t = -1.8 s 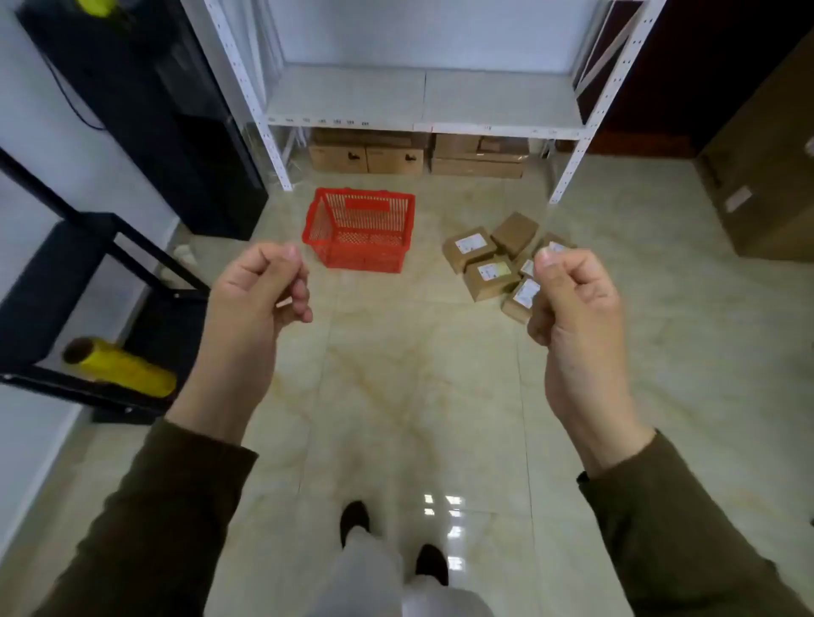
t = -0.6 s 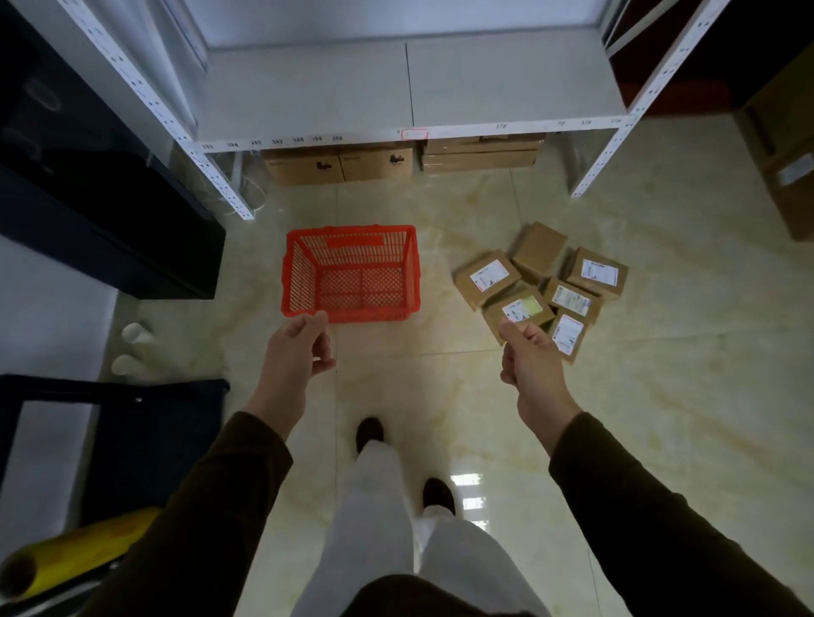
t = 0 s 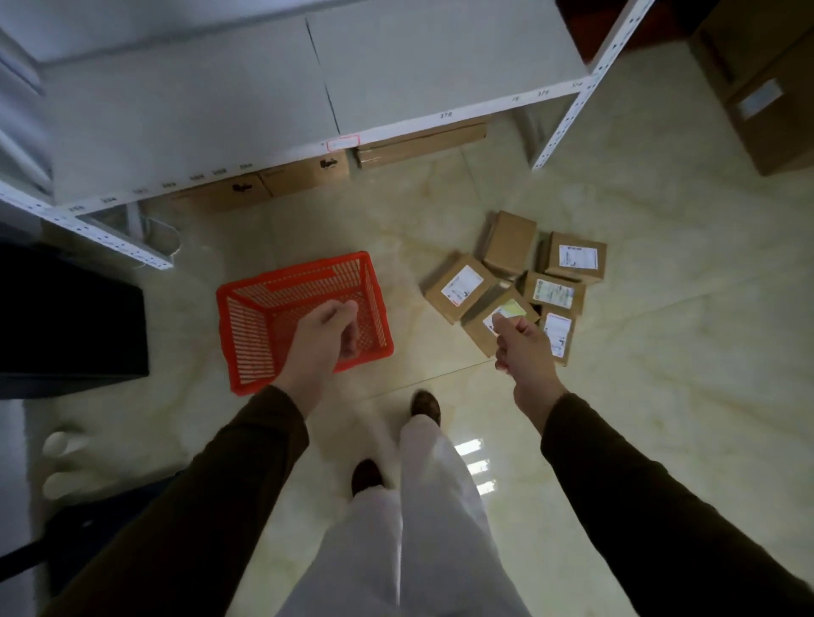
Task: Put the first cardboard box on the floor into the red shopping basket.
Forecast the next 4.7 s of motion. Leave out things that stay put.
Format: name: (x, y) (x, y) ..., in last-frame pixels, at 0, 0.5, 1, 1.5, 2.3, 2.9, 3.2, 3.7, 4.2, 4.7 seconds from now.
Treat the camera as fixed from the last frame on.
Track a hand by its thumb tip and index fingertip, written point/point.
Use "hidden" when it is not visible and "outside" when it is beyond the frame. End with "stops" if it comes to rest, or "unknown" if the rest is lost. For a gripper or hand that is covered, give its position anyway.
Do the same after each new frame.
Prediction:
cardboard box with white and red label: (460, 288) (460, 288) (460, 288) (459, 287) (403, 267) (297, 314) (296, 323) (296, 329) (289, 336) (284, 331)
left hand: (354, 306)/(355, 327) (428, 258)/(421, 263) (429, 278)/(425, 290) (439, 289)/(445, 294) (368, 271)/(377, 269) (256, 314)/(260, 308) (262, 322)/(259, 312) (265, 318)/(258, 312) (275, 338)/(262, 331) (271, 345)/(254, 328)
right hand: (496, 318)/(500, 334) (501, 261)/(495, 262) (482, 267)/(483, 268) (476, 271)/(474, 270) (429, 247)/(435, 246) (317, 302)/(314, 300) (312, 303)/(310, 301) (318, 314)/(322, 323) (308, 336)/(304, 339) (296, 340)/(299, 340)

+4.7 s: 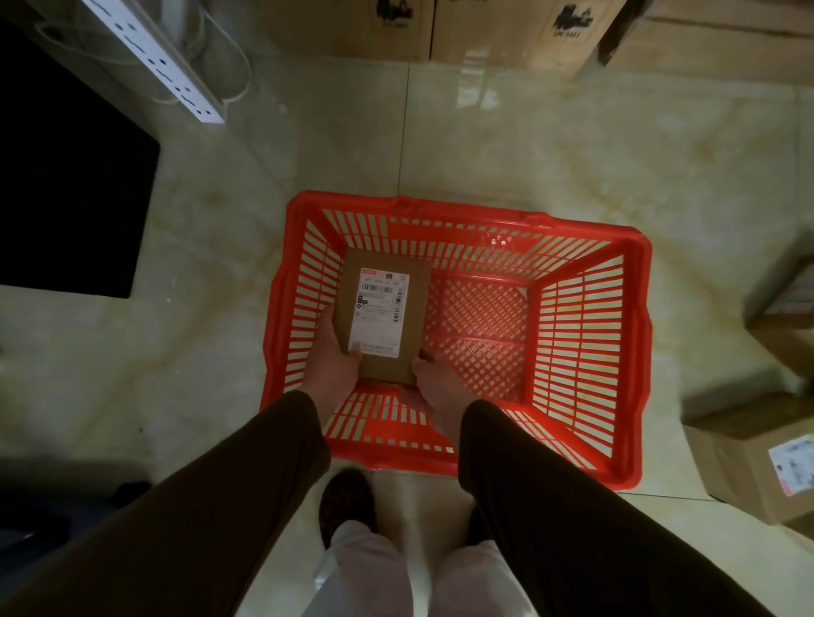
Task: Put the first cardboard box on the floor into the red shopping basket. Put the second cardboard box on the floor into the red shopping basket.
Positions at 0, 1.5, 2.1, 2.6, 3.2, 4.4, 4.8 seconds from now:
cardboard box with yellow-patched label: (767, 463) (767, 463) (767, 463) (767, 463) (788, 457) outside outside
left hand: (361, 346)/(338, 299) (687, 438)/(639, 365) outside outside outside/(765, 423) outside outside
right hand: (411, 355)/(412, 349) (777, 453)/(749, 452) outside outside outside outside outside

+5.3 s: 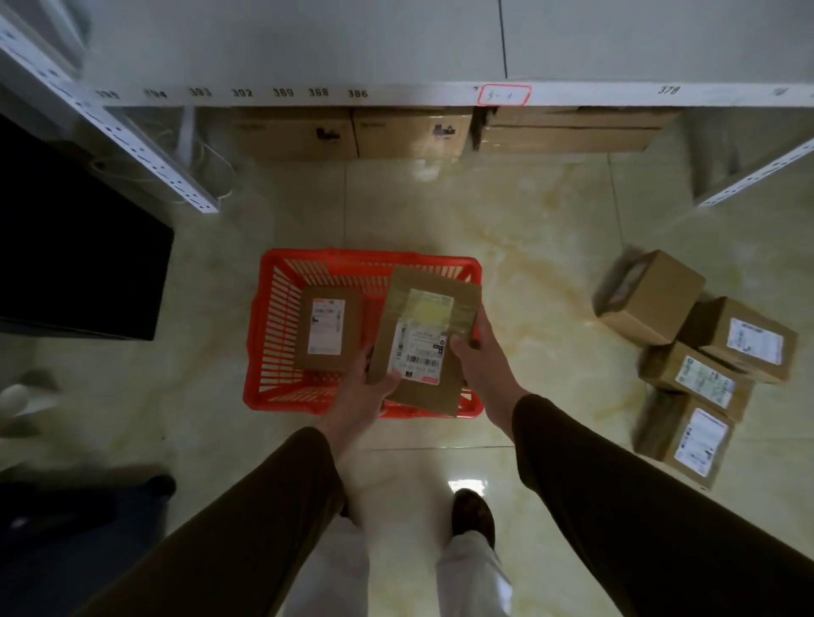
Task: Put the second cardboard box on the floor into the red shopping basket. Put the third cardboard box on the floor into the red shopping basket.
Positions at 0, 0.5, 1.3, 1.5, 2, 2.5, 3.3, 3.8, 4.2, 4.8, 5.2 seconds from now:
cardboard box with yellow-patched label: (425, 340) (395, 331) (386, 331) stops
left hand: (400, 369)/(385, 341) (372, 361)/(364, 340) (358, 366)/(359, 338) (359, 367)/(360, 337) (376, 340)/(369, 322) (511, 358)/(501, 339) (689, 363)/(665, 350) (682, 309)/(650, 295) unknown
right hand: (454, 335)/(465, 297) (419, 338)/(418, 328) (401, 343)/(412, 332) (401, 345)/(408, 333) (419, 338)/(411, 339) (576, 388)/(566, 387) (769, 376)/(747, 377) (752, 331)/(724, 339) (707, 319)/(695, 321) (729, 388)/(744, 392) (760, 395)/(754, 398)

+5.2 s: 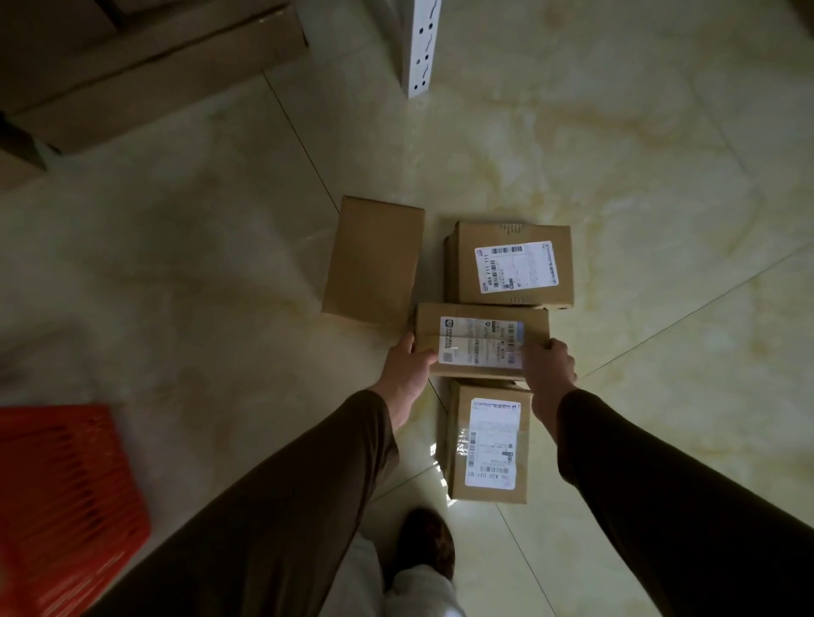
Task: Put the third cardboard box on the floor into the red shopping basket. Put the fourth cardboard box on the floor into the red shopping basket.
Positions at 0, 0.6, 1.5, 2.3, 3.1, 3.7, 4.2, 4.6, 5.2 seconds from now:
narrow cardboard box with taped label: (481, 341) (340, 365) outside (18, 530) (88, 473) (33, 501) (27, 491) stops
left hand: (436, 355)/(434, 338) (192, 450)/(176, 407) outside outside outside outside outside outside/(49, 547) (216, 414)/(205, 371)
right hand: (532, 351)/(540, 347) (413, 392)/(422, 361) outside outside (48, 563)/(35, 567) outside outside/(2, 609) (226, 607)/(268, 560) (351, 364)/(361, 363)

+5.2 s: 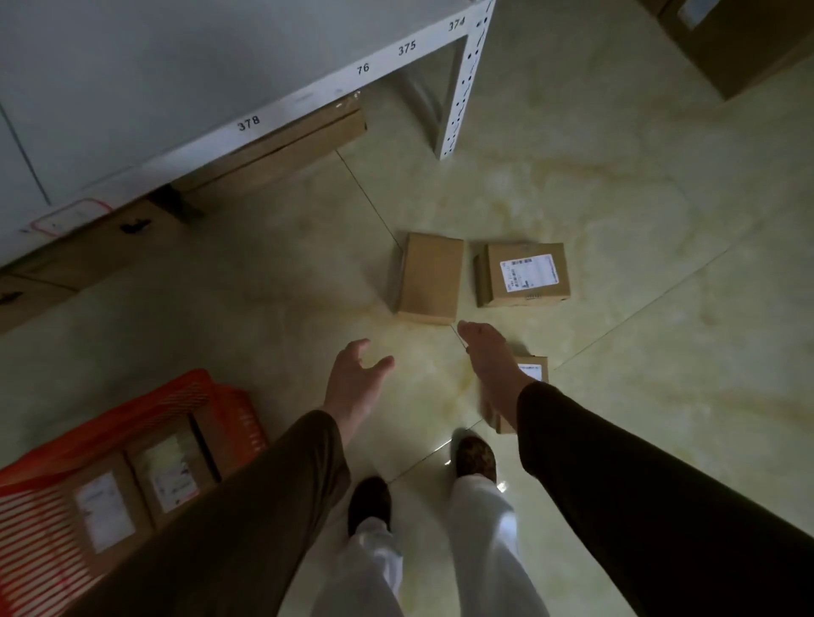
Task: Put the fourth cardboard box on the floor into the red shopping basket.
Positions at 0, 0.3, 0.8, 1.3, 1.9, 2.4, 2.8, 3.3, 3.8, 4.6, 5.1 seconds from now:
plain-topped cardboard box with side label: (430, 277) (430, 277) (432, 277) (414, 270) (251, 354) (139, 494) (113, 524) (108, 525) (119, 522) (99, 518) (96, 506)
left hand: (391, 355)/(369, 339) (414, 314)/(390, 306) (413, 289)/(394, 284) (398, 299)/(381, 291) (209, 414)/(195, 409) (57, 579)/(46, 563) (35, 604)/(45, 585) outside (30, 599)/(22, 582) (67, 590)/(87, 595) (59, 589)/(72, 591)
right hand: (460, 324)/(457, 328) (477, 292)/(477, 293) (457, 292)/(460, 292) (440, 288)/(442, 288) (281, 381)/(292, 372) (127, 535)/(150, 490) (90, 564)/(117, 519) (89, 532)/(93, 513) (88, 513)/(113, 489) (65, 531)/(54, 486) (83, 557)/(83, 521)

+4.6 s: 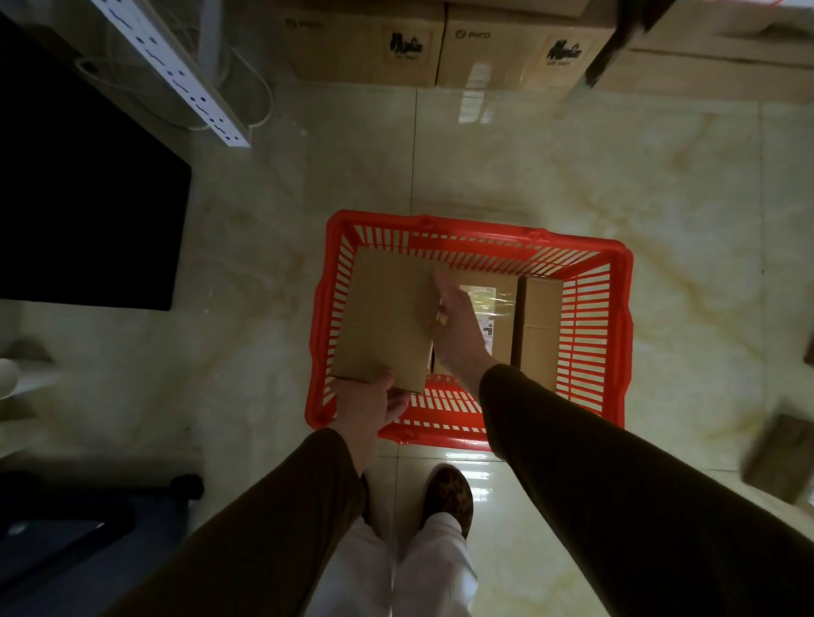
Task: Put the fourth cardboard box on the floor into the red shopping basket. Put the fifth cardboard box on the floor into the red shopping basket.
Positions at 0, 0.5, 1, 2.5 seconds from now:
plain-topped cardboard box with side label: (387, 318) (387, 305) stops
left hand: (390, 372)/(383, 386) (387, 366)/(392, 376) (501, 390)/(495, 385) outside
right hand: (427, 317)/(437, 266) (424, 352)/(424, 316) (541, 400)/(552, 375) outside

